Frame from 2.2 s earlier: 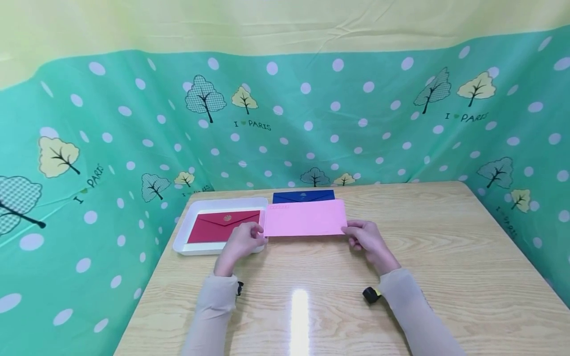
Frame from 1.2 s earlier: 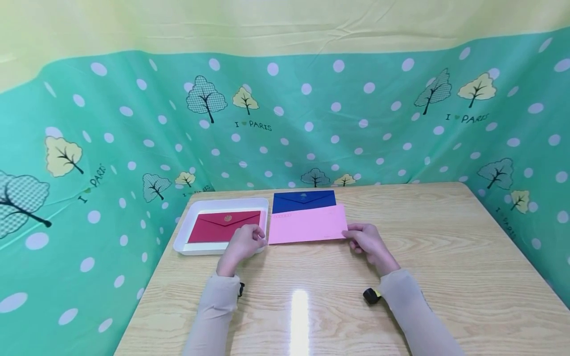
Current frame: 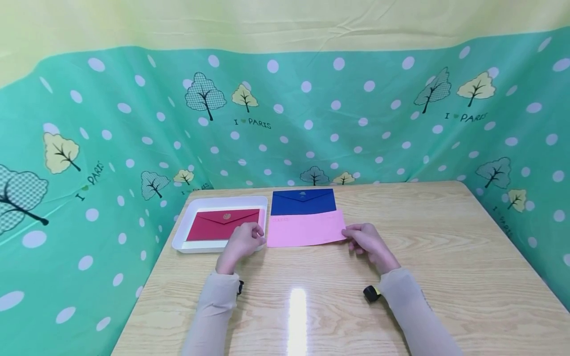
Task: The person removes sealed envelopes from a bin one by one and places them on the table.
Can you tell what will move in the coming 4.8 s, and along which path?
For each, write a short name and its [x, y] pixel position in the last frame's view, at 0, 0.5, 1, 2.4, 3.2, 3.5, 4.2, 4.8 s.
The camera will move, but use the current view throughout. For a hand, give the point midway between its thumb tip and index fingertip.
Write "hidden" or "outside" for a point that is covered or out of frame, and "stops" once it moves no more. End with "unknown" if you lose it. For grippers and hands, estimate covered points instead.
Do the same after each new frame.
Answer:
left hand: [261, 240] [261, 240] [261, 239] [260, 240] [260, 241] [260, 239] [255, 234] [234, 224]
right hand: [340, 233] [342, 234] [345, 236] [328, 246] [328, 246] [328, 243] [325, 238] [315, 232]

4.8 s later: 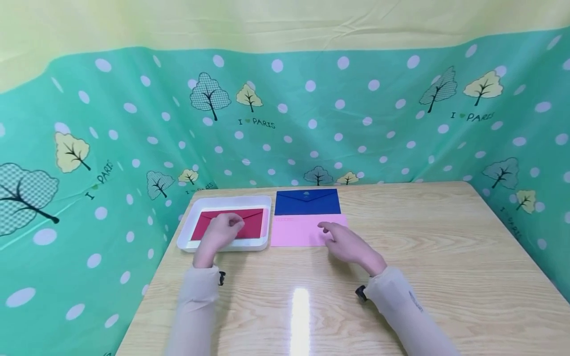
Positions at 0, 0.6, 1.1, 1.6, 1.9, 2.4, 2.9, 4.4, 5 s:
left hand: [238, 224] [214, 213] [197, 216] [197, 214] [201, 216] [202, 219] [208, 216] [209, 219] [202, 217]
right hand: [319, 233] [287, 212] [262, 210] [247, 221] [244, 230] [246, 233] [246, 228] [247, 224] [253, 222]

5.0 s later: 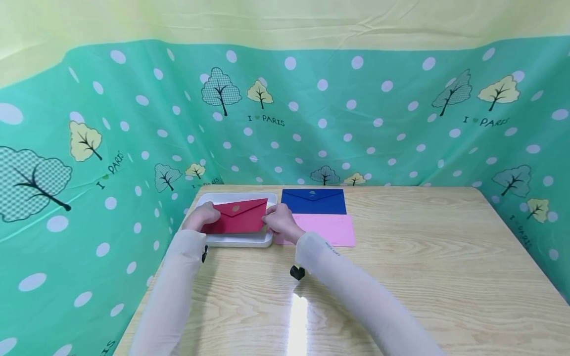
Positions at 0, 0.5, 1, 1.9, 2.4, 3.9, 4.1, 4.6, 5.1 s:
red envelope with gold seal: [234, 217] [242, 215] [250, 211] [264, 212] [273, 214] [298, 215] [301, 215] [314, 214] [324, 213]
left hand: [208, 212] [210, 212] [213, 208] [226, 214] [234, 217] [252, 224] [258, 233] [268, 238] [271, 240]
right hand: [259, 219] [268, 216] [277, 213] [293, 214] [302, 216] [331, 216] [335, 216] [347, 216] [358, 215]

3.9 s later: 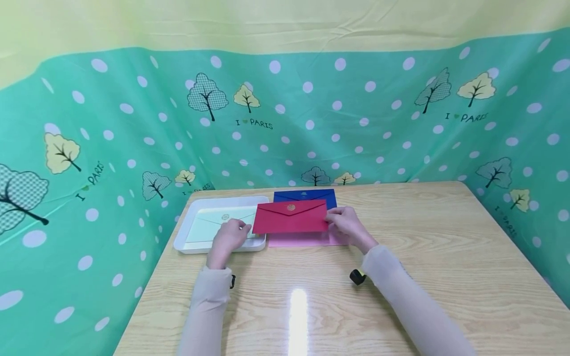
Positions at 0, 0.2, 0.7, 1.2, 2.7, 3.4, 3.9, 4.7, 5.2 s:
red envelope with gold seal: [290, 217] [294, 217] [306, 215] [316, 214] [346, 214] [362, 213] [375, 215] [383, 219] [384, 221]
left hand: [244, 228] [251, 237] [261, 241] stops
right hand: [323, 217] [327, 216] [339, 215] [349, 214] [380, 214] [397, 212] [409, 215] [420, 217] [422, 219]

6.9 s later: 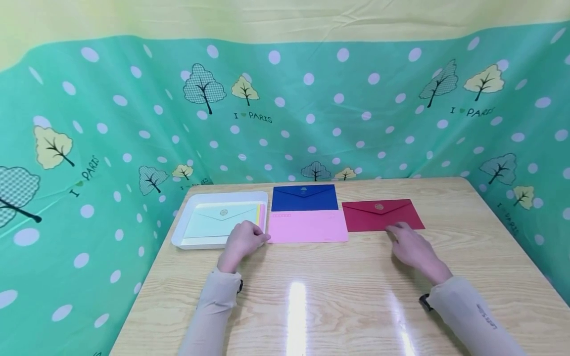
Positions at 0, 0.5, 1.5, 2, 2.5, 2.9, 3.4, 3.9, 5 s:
red envelope with gold seal: [381, 216] [380, 212] [377, 200] [374, 197] stops
right hand: [390, 235] [389, 232] [383, 218] [380, 215] stops

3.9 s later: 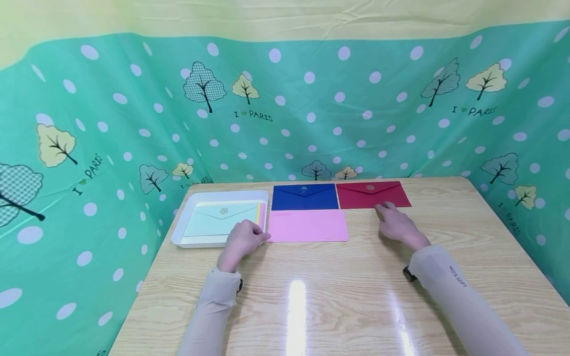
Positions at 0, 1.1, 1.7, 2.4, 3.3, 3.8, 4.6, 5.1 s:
left hand: [263, 240] [263, 240] [263, 240] [263, 240] [242, 227] [219, 208] [196, 203] [189, 207]
right hand: [379, 213] [378, 213] [371, 218] [361, 223] [351, 213] [333, 201] [286, 192] [261, 196]

